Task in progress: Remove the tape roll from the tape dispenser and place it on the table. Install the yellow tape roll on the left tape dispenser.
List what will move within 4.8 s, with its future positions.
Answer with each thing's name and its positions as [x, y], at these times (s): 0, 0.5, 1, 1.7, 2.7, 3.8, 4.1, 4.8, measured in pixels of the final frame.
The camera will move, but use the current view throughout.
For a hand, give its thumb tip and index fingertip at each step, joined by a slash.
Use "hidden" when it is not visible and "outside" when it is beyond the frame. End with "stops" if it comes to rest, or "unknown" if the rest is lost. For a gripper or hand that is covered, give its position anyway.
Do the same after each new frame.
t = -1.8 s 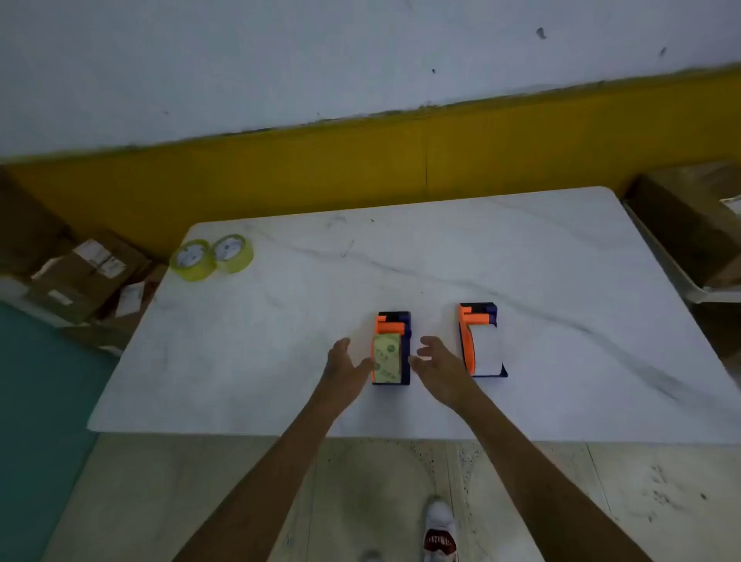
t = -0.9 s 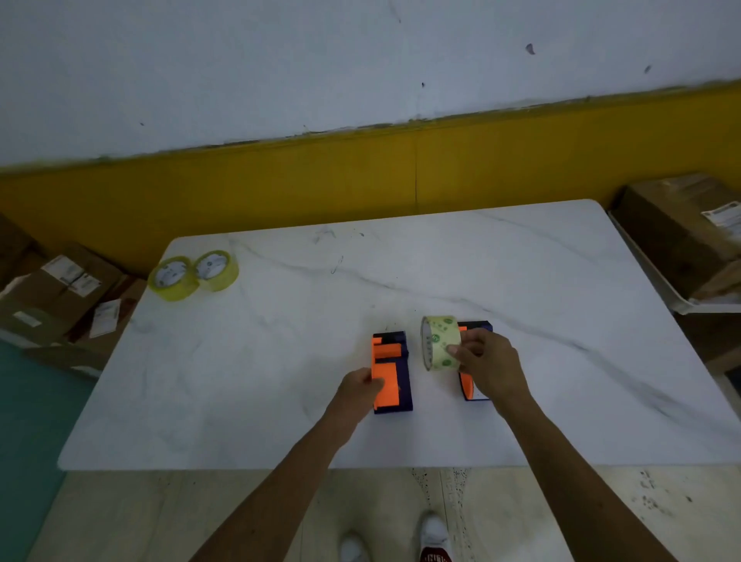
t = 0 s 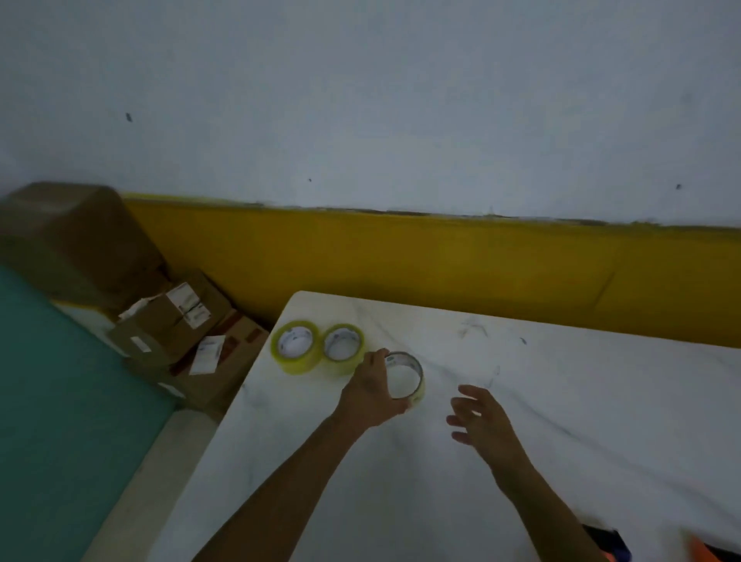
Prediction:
yellow tape roll: [343, 346] [344, 344] [356, 348] outside outside outside outside outside
orange and blue tape dispenser: [608, 547] [608, 547] [608, 547] outside outside outside outside outside
left hand: [412, 403]/[386, 353] [329, 365]/[335, 349] [357, 346]/[356, 351] outside outside outside outside outside
right hand: [453, 404]/[455, 391] [446, 388]/[451, 379] [424, 404]/[424, 400] outside outside [668, 464]/[658, 467] [662, 445]/[653, 449] outside

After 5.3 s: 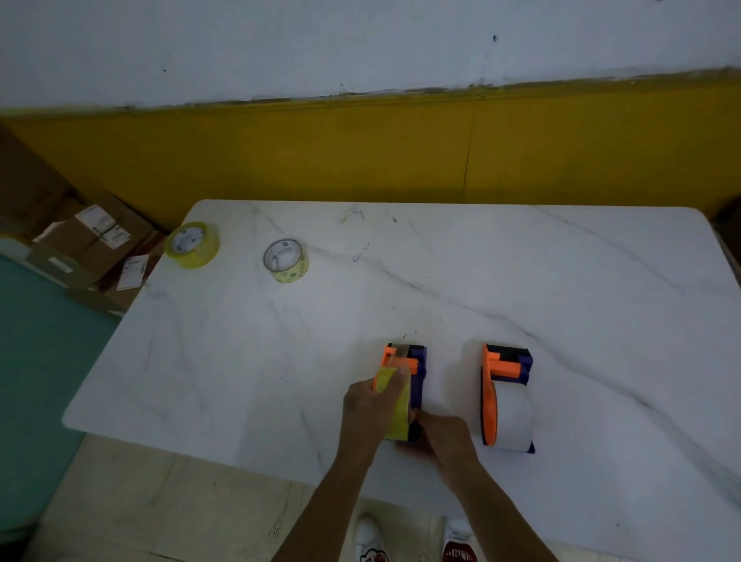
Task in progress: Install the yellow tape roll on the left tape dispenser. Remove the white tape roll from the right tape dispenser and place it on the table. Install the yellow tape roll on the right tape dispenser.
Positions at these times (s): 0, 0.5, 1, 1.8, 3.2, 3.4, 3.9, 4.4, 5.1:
yellow tape roll: [192, 245] [192, 245] [192, 245] [192, 245] [192, 245] [192, 245] [192, 245] [190, 241] [273, 280]
white tape roll: [513, 415] [513, 415] [513, 415] [511, 415] [307, 302] [255, 284] [245, 258] [232, 263] [232, 263]
orange and blue tape dispenser: [505, 395] [505, 395] [505, 395] [522, 424] [494, 379] stops
left hand: [401, 367]/[403, 397] [372, 341]/[359, 345] [489, 361]/[483, 359] [515, 390]/[521, 413] [329, 318]/[294, 277] [258, 293]/[236, 258] [242, 273]/[231, 229] [184, 268]/[189, 258] [253, 260]/[274, 258]
right hand: [406, 418]/[403, 431] [440, 427]/[429, 439] [614, 377]/[577, 367] [629, 442]/[611, 427] [362, 286]/[355, 281] [312, 250]/[304, 252] [324, 252]/[312, 257] [269, 224]/[264, 232] [251, 252]/[276, 243]

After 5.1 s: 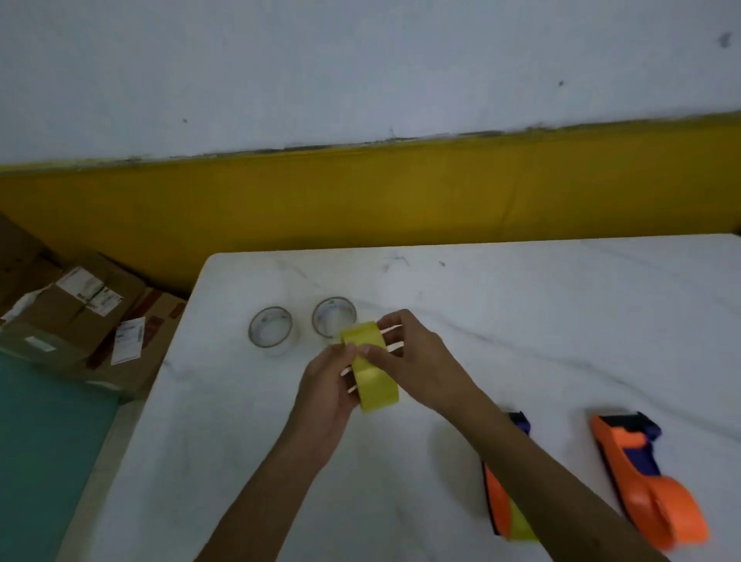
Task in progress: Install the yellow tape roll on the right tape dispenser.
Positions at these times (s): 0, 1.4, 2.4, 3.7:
yellow tape roll: [369, 366] [714, 523] [709, 518] outside
orange and blue tape dispenser: [646, 477] [685, 493] [674, 490] [704, 463]
left hand: [351, 348]/[370, 341] outside/[739, 519] [740, 500]/outside outside
right hand: [358, 344]/[373, 325] [736, 481]/[738, 506] [697, 403]/[687, 407] [663, 413]/[651, 414]

